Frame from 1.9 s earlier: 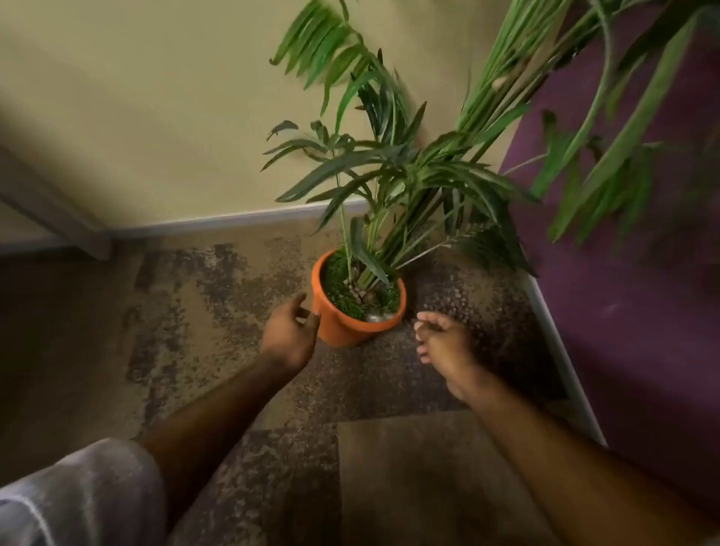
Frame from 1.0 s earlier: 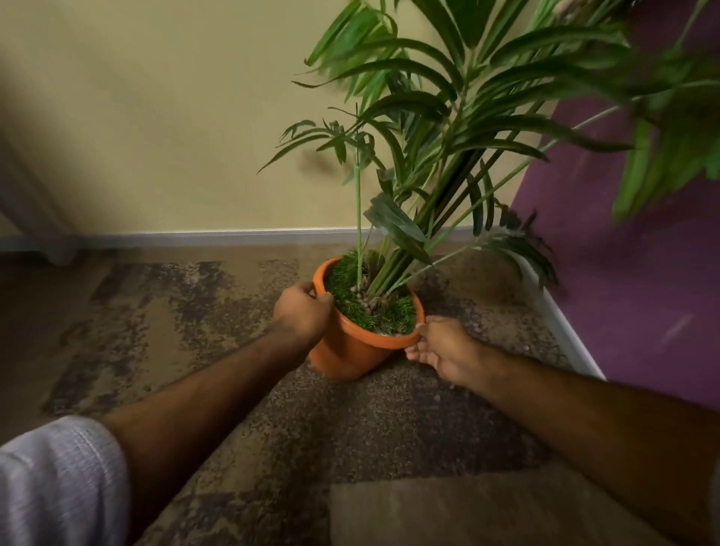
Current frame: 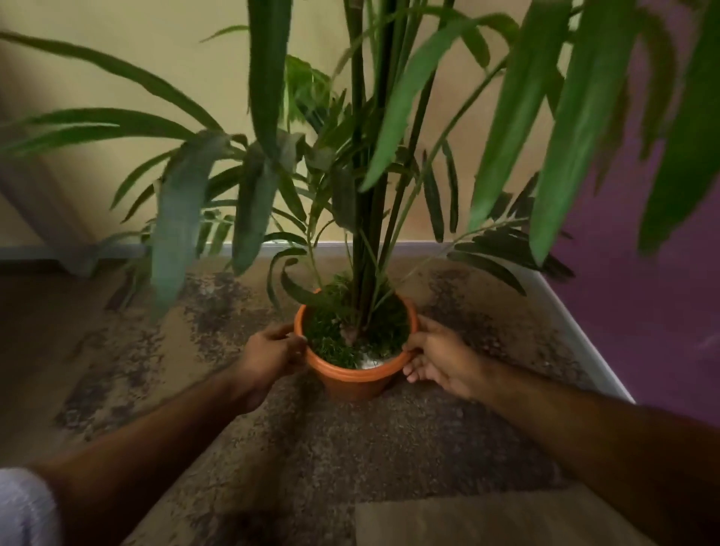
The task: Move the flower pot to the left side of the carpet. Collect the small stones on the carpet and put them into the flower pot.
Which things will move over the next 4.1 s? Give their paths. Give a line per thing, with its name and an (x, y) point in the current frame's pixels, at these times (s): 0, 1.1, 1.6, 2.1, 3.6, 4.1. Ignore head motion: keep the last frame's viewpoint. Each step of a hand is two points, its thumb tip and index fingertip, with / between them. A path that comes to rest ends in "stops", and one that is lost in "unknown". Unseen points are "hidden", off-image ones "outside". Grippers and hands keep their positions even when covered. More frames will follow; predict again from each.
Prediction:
orange flower pot with plant: (356, 341) (284, 348) stops
handful of small brown stones: hidden hidden hidden hidden (509, 413) (491, 405)
left hand: (301, 342)/(312, 327) (223, 357)/(243, 340) (214, 344)/(231, 348) (331, 407)/(326, 423) (463, 408)/(472, 397) (460, 402)/(470, 400)
right hand: (403, 349)/(395, 326) (331, 348)/(325, 330) (347, 349)/(345, 330) (482, 383)/(472, 375) (507, 424)/(501, 413) (490, 416)/(479, 394)

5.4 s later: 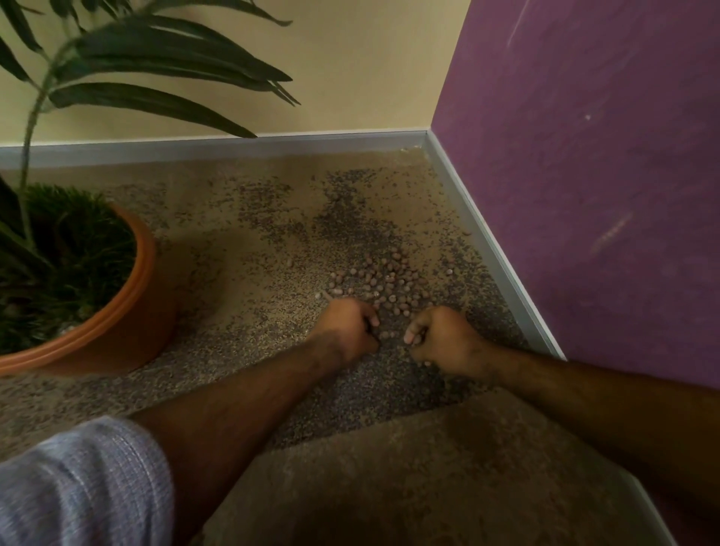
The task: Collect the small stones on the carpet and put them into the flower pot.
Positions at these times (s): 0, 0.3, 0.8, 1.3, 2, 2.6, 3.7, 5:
handful of small brown stones: (370, 324) (366, 325) (325, 318) hidden hidden hidden hidden hidden
handful of small brown stones: (419, 337) (415, 330) (391, 327) (284, 285) (56, 251) hidden hidden hidden
left hand: (373, 345)/(379, 328) (367, 347)/(373, 335) (331, 341)/(335, 329) (221, 331)/(222, 322) outside outside (323, 333)/(325, 311) (350, 323)/(347, 304)
right hand: (414, 356)/(409, 346) (408, 349)/(406, 341) (387, 330)/(384, 324) (274, 292)/(269, 281) (39, 249)/(32, 239) (150, 242)/(132, 231) (418, 337)/(411, 315) (386, 331)/(382, 308)

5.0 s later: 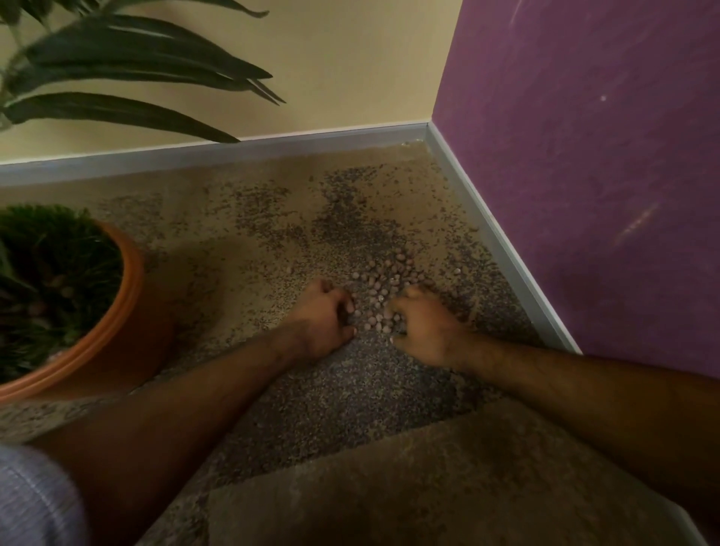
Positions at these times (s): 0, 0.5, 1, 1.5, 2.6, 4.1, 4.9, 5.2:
handful of small brown stones: (347, 311) (339, 325) (328, 330) (315, 329) hidden hidden hidden hidden
handful of small brown stones: (395, 319) (406, 321) (409, 319) (398, 321) (163, 321) hidden hidden hidden
handful of small brown stones: hidden hidden hidden hidden hidden hidden (389, 311) (378, 322)
left hand: (353, 330)/(350, 310) (338, 340)/(345, 333) (329, 351)/(334, 343) (318, 345)/(321, 337) outside/(3, 336) (67, 368)/(67, 375) (300, 340)/(282, 300) (294, 315)/(267, 278)
right hand: (392, 338)/(387, 313) (416, 338)/(402, 328) (408, 335)/(405, 331) (394, 328)/(392, 325) (125, 322)/(108, 315) (229, 267)/(212, 271) (393, 331)/(382, 310) (372, 341)/(368, 295)

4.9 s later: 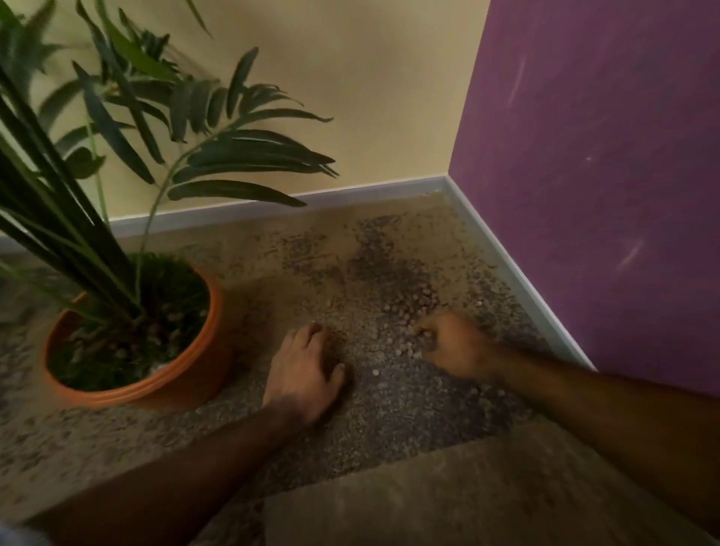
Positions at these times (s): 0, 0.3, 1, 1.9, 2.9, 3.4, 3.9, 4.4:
handful of small brown stones: hidden hidden hidden (386, 339) (355, 347) (367, 359) (357, 364) (333, 365)
handful of small brown stones: (419, 338) (409, 348) (409, 350) (408, 341) (436, 337) (403, 343) hidden hidden
left hand: (343, 362)/(326, 328) (336, 341)/(311, 311) (345, 322)/(353, 309) (388, 345)/(400, 321) (365, 340)/(365, 339) (383, 369)/(373, 364) (361, 364)/(359, 364) (339, 366)/(335, 368)
right hand: (423, 355)/(413, 337) (405, 365)/(399, 325) (400, 360)/(394, 326) (413, 351)/(407, 349) (426, 316)/(424, 327) (407, 345)/(402, 332) (408, 345)/(396, 330) (390, 359)/(380, 343)

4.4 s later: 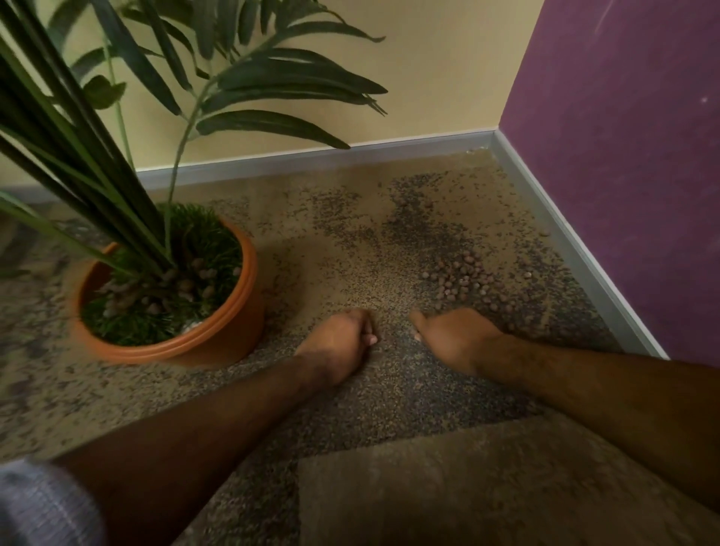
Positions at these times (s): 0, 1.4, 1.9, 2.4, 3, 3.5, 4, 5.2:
handful of small brown stones: hidden hidden hidden hidden hidden (538, 382) (544, 390) (492, 302)
left hand: (374, 333)/(370, 336) (57, 294)/(74, 288) unknown
right hand: (428, 329)/(416, 312) (208, 260)/(240, 285) (181, 249)/(178, 249) (240, 221)/(228, 231) (513, 301)/(502, 310) (549, 430)/(527, 365) (545, 405)/(540, 398) (488, 314)/(489, 299)

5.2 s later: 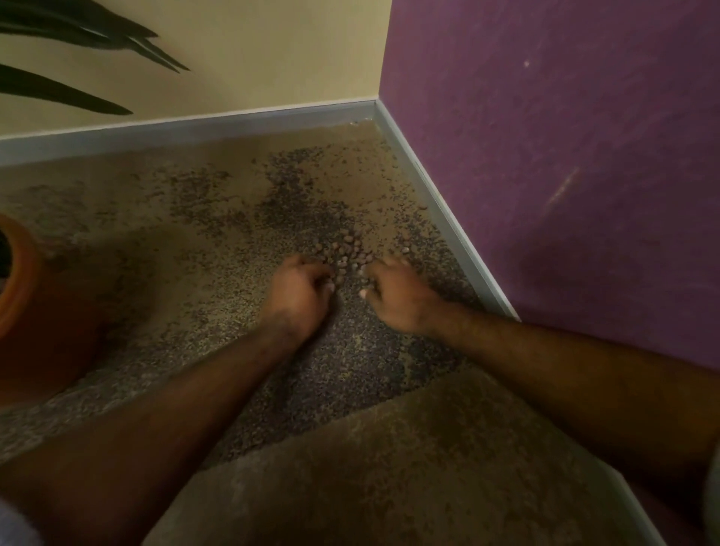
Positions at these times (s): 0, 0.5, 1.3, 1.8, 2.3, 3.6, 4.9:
handful of small brown stones: (327, 277) (339, 285) (326, 295) (330, 291) (319, 298) hidden hidden
handful of small brown stones: (370, 281) (361, 285) (395, 291) (409, 294) (405, 305) (202, 234) outside
left hand: (329, 283)/(329, 269) (345, 305)/(349, 286) (323, 304)/(336, 301) (331, 303)/(337, 292) (327, 311)/(327, 309) (89, 320)/(50, 322) outside
right hand: (365, 295)/(369, 279) (365, 295)/(357, 287) (380, 304)/(378, 294) (397, 260)/(403, 283) (381, 260)/(389, 283) (194, 206)/(157, 226) outside

